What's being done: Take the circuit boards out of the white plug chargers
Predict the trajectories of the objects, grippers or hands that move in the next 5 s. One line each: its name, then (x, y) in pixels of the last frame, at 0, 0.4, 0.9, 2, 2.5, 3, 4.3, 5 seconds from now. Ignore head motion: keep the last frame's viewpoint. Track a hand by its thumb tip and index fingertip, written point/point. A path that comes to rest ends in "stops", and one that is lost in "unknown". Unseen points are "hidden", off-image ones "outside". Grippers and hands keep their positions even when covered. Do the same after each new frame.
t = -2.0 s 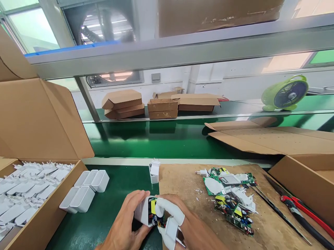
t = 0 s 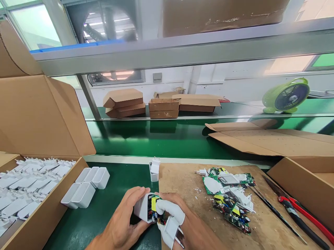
white charger shell: (142, 208) (143, 207) (149, 207) (142, 209) (145, 207) (143, 207) (143, 200) (142, 207)
circuit board with white plug cover: (156, 210) (155, 208) (142, 207) (134, 198) (147, 200) (145, 200) (147, 193) (144, 197)
left hand: (149, 214)/(146, 190) (148, 215)/(146, 191) (152, 215)/(155, 196) (136, 193)/(141, 185) (143, 192)/(148, 182) (141, 198)/(148, 189) (131, 189)/(138, 179) (136, 190)/(142, 188)
right hand: (172, 233)/(153, 200) (170, 227)/(155, 200) (162, 224)/(151, 199) (154, 215)/(145, 208) (160, 212)/(148, 191) unknown

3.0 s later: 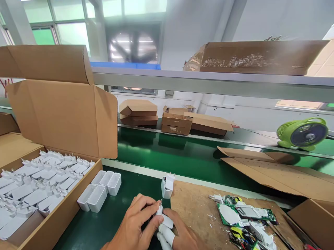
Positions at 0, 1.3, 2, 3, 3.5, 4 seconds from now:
white charger shell: (161, 226) (157, 218) (156, 226) (166, 222) (161, 225) (165, 223)
circuit board with white plug cover: (164, 219) (162, 212) (160, 215) (172, 226) (165, 213) (165, 214)
left hand: (159, 216)/(166, 207) (141, 204)/(148, 194) (153, 206)/(157, 204) (165, 240)/(159, 202) (164, 245)/(159, 198) (157, 232)/(162, 218)

